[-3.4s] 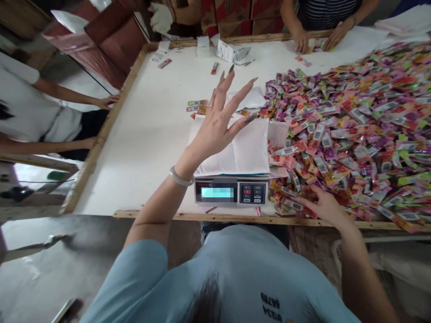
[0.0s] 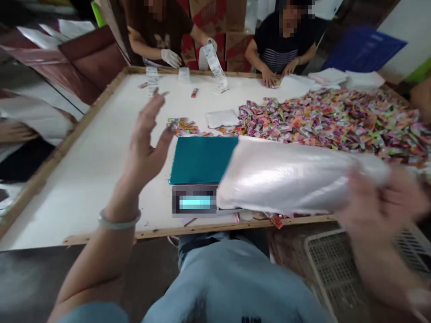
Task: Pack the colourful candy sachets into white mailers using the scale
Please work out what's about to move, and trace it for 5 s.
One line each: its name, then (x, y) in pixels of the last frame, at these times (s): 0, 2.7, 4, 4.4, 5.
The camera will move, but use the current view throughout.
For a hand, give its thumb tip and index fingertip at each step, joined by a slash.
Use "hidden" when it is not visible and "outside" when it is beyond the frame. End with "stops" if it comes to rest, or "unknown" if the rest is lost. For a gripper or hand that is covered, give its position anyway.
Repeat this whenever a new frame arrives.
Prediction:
left hand: (171, 132)/(164, 98) (181, 157)/(182, 144) (178, 156)/(179, 143) (191, 158)/(191, 146) (184, 156)/(185, 143)

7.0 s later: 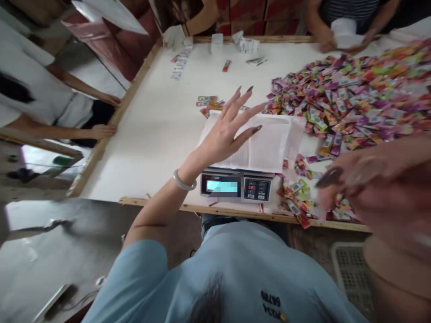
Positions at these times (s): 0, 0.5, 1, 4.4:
large white bubble mailer with pink flap: (255, 142) (255, 142) (255, 142) (240, 134)
left hand: (253, 129)/(263, 106) (272, 136)/(286, 118) (266, 135)/(281, 117) (210, 133)/(214, 116)

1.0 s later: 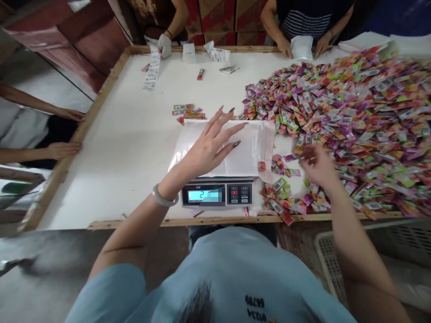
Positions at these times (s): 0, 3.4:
large white bubble mailer with pink flap: (226, 149) (212, 145)
left hand: (236, 145)/(248, 127) (183, 147)/(187, 128)
right hand: (299, 167)/(298, 157) (245, 123)/(244, 124)

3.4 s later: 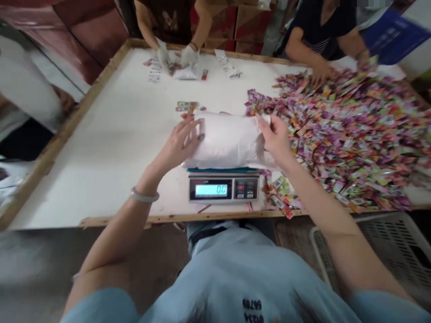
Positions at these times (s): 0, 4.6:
large white bubble mailer with pink flap: (228, 141) (238, 151)
left hand: (198, 141)/(201, 125) (208, 143)/(205, 127)

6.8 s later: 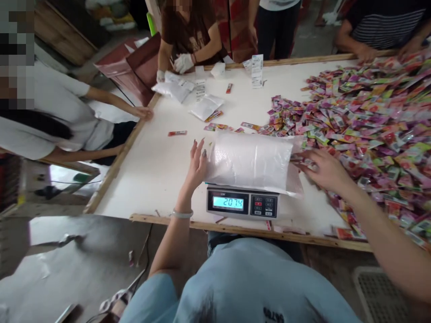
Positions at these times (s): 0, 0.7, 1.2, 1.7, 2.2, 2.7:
handful of colourful candy sachets: hidden (339, 170) (318, 155) hidden hidden hidden
left hand: (205, 155)/(204, 141) (196, 157)/(196, 143) (200, 156)/(203, 144) (212, 168)/(215, 162) stops
right hand: (300, 165)/(298, 157) (335, 174)/(329, 166) (316, 149)/(320, 156) (327, 163)/(328, 163) (326, 174)/(328, 175) (311, 175)/(313, 179)

